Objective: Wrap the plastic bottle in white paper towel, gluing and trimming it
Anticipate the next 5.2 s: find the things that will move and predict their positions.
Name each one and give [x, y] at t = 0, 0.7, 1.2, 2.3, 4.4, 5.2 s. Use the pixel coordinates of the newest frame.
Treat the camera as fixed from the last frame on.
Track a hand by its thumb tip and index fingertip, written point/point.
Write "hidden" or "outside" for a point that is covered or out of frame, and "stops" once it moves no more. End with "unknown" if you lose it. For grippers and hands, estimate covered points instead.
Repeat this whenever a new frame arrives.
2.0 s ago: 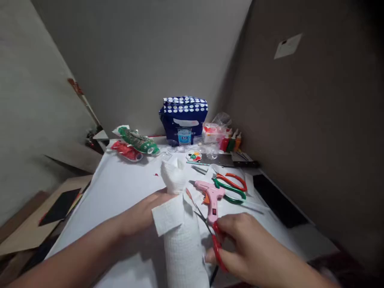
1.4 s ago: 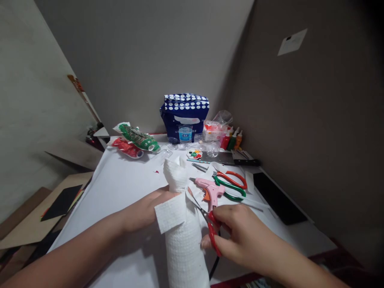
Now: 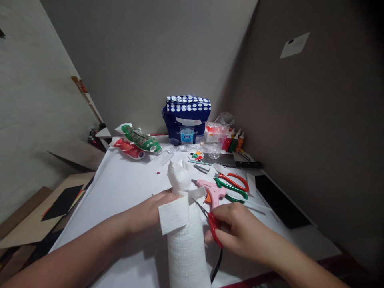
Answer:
small red-handled scissors: [209, 218] [213, 221] [210, 218] [211, 218] [223, 212] [218, 219]
right hand: [211, 230]/[221, 238] [210, 249]/[228, 240] [204, 238]/[223, 235] [204, 240]/[224, 237] [219, 233]/[231, 238] unknown

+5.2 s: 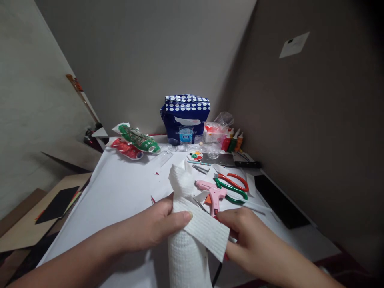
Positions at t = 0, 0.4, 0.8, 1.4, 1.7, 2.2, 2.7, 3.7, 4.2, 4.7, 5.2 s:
plastic bottle wrapped in white paper towel: [187, 240] [187, 239] [188, 242] [188, 242] [184, 243] [178, 255] [155, 176] [112, 144] [147, 156] [148, 158] [150, 156]
small red-handled scissors: [219, 221] [217, 225] [215, 222] [218, 216] [233, 185] [183, 173] [210, 158] [213, 186] [198, 169] [224, 190] [205, 230]
left hand: [194, 213]/[207, 211] [194, 213]/[206, 213] [199, 226]/[206, 208] [200, 235]/[210, 205] [193, 224]/[203, 201] [181, 245]/[201, 223] [164, 175]/[174, 176] [162, 181]/[173, 168] [175, 187]/[184, 165] [166, 182]/[179, 173] [167, 181]/[178, 159]

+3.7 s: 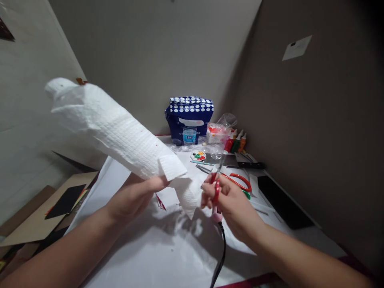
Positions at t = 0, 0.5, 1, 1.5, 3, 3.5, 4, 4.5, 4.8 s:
plastic bottle wrapped in white paper towel: [125, 140] [156, 152] [155, 155] [157, 152] [154, 150] [152, 153] [151, 153] [156, 156] [152, 153]
small red-handled scissors: [216, 182] [202, 165] [227, 187] [208, 225] [196, 220] [190, 217] [194, 213] [198, 179] [188, 188]
left hand: [169, 175]/[179, 164] [180, 182]/[189, 162] [172, 177]/[184, 169] [173, 176]/[183, 157] [169, 174]/[176, 157] [166, 173]/[177, 161] [168, 173]/[176, 159] [168, 176]/[180, 163] [167, 176]/[179, 166]
right hand: [203, 182]/[208, 183] [184, 181]/[197, 160] [214, 201]/[229, 211] [207, 251]/[231, 244] [184, 246]/[212, 243] [177, 244]/[205, 242] [181, 232]/[208, 235] [179, 191]/[184, 170] [168, 210]/[175, 175]

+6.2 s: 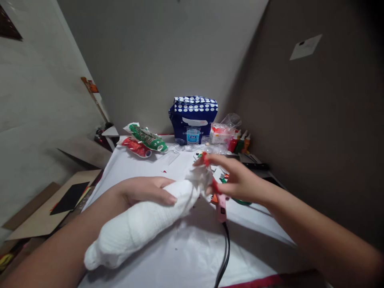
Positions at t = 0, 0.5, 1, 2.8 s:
plastic bottle wrapped in white paper towel: [153, 218] [146, 184] [149, 187] [185, 230]
small red-handled scissors: [210, 172] [227, 176] [236, 180] [235, 183]
left hand: [177, 203]/[190, 197] [163, 155]/[174, 162] [163, 156]/[171, 163] [182, 181]/[193, 184]
right hand: [208, 185]/[201, 167] [225, 179]/[226, 173] [236, 182]/[236, 177] [193, 194]/[180, 185]

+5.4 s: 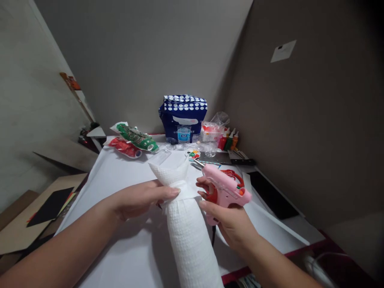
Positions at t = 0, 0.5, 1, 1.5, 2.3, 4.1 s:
plastic bottle wrapped in white paper towel: hidden [188, 232] [186, 232] [188, 235] [188, 234] [184, 246]
pink hot glue gun: [224, 186] [217, 172] [218, 176] [221, 201] [240, 194] hidden
right hand: [201, 199]/[203, 178] [192, 184]/[195, 185] [190, 200]/[187, 201] [208, 222]/[198, 210] [225, 205]/[205, 192] unknown

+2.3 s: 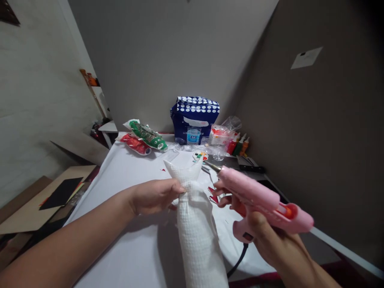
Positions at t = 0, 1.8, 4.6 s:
plastic bottle wrapped in white paper towel: [197, 234] [197, 245] [198, 253]
left hand: [184, 192]/[195, 201] [182, 219]/[200, 226] [188, 250]/[216, 236]

